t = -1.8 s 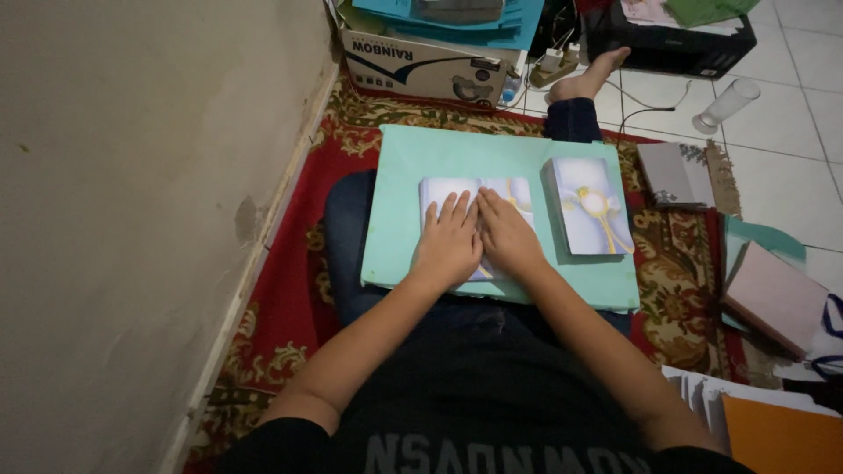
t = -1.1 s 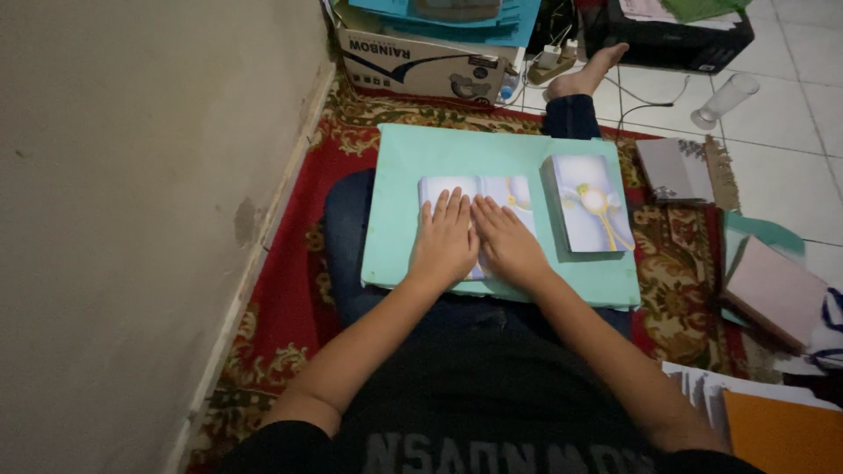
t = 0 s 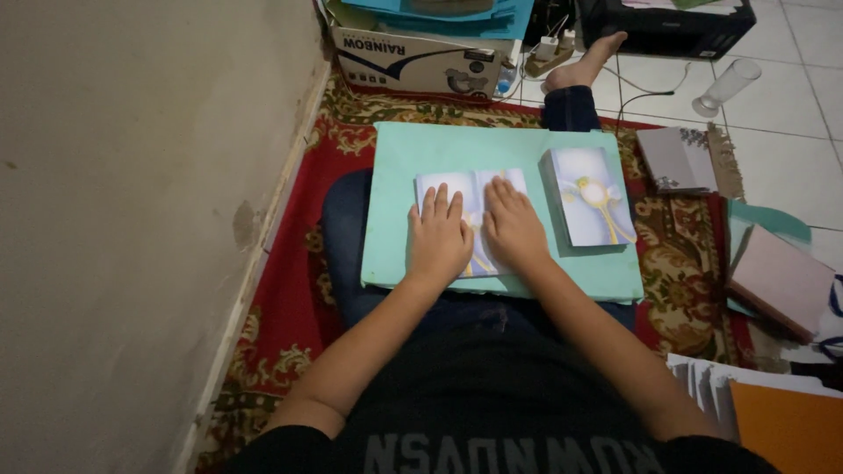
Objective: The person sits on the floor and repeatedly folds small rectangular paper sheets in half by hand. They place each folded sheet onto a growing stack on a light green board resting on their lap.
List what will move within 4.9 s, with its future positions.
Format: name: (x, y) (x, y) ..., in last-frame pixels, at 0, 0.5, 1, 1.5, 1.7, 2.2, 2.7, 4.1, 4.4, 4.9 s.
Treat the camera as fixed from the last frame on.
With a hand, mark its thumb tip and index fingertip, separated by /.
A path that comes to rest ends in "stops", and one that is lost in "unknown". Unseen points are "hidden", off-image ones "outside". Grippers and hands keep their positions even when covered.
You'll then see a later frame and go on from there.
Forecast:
left hand: (463, 224)/(459, 195) (485, 215)/(484, 185) (592, 403)/(589, 389) (585, 314)/(578, 313) (593, 337)/(586, 336) (461, 222)/(437, 190) (466, 223)/(452, 193) (480, 209)/(479, 178) (480, 230)/(481, 199) (460, 228)/(445, 193)
right hand: (484, 215)/(486, 186) (496, 222)/(502, 192) (499, 222)/(500, 196) (491, 225)/(497, 195) (491, 225)/(496, 196) (490, 222)/(502, 195) (475, 216)/(467, 185) (482, 213)/(482, 187) stops

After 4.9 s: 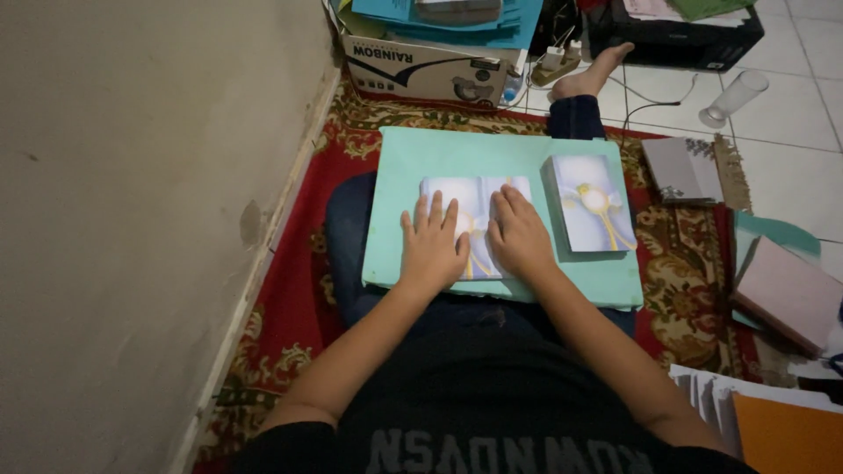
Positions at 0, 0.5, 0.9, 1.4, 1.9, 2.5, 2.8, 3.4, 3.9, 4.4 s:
lavender and gold printed paper sheet: (593, 203) (593, 203) (593, 203) (593, 203) (589, 199) (579, 177) (505, 239) (492, 240) (486, 232) (482, 233)
left hand: (467, 236)/(453, 202) (469, 237)/(455, 202) (469, 236)/(453, 202) (460, 240)/(453, 210) (459, 239)/(452, 212) (459, 237)/(453, 214) (459, 228)/(454, 225) (441, 228)/(439, 227) (446, 235)/(440, 209) (451, 231)/(443, 211)
right hand: (491, 222)/(495, 194) (474, 218)/(473, 188) (474, 235)/(471, 202) (511, 249)/(507, 234) (571, 231)/(588, 225) (591, 195)/(602, 212) (457, 286)/(461, 272) (510, 306)/(507, 241) (507, 291)/(505, 247) (499, 294)/(510, 236)

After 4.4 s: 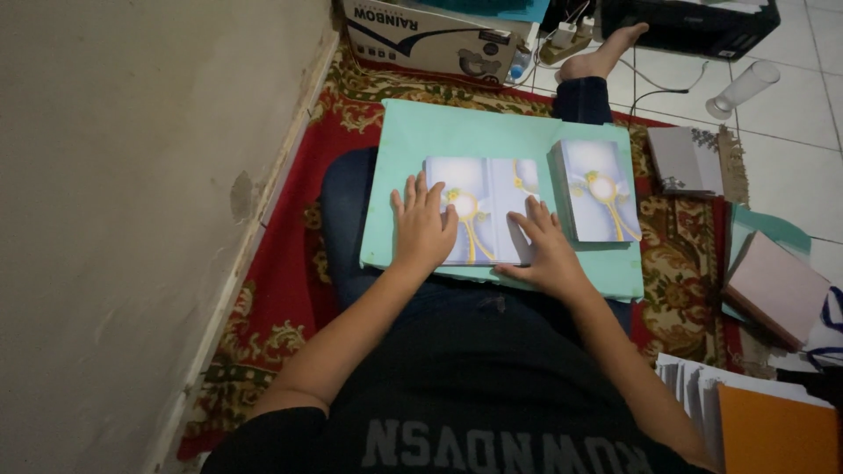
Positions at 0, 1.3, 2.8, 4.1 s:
left hand: (450, 207)/(443, 185) (461, 214)/(449, 182) (470, 216)/(458, 182) (468, 214)/(451, 179)
right hand: (495, 273)/(510, 215) (491, 269)/(509, 217) (493, 228)/(485, 195) (480, 223)/(480, 189)

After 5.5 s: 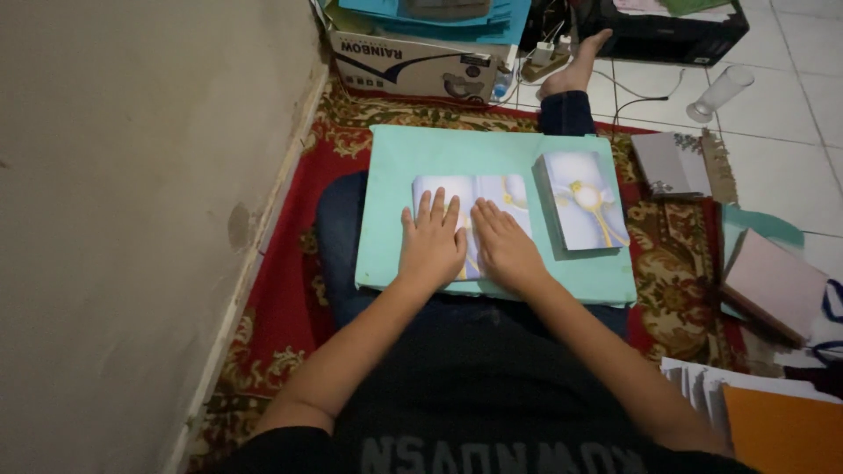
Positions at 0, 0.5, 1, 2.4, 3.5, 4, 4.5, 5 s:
right hand: (481, 244)/(471, 209) (479, 226)/(467, 197) (477, 209)/(463, 181) (485, 232)/(490, 200) (481, 232)/(469, 202) (481, 232)/(471, 204) (482, 230)/(472, 200) (479, 219)/(470, 189)

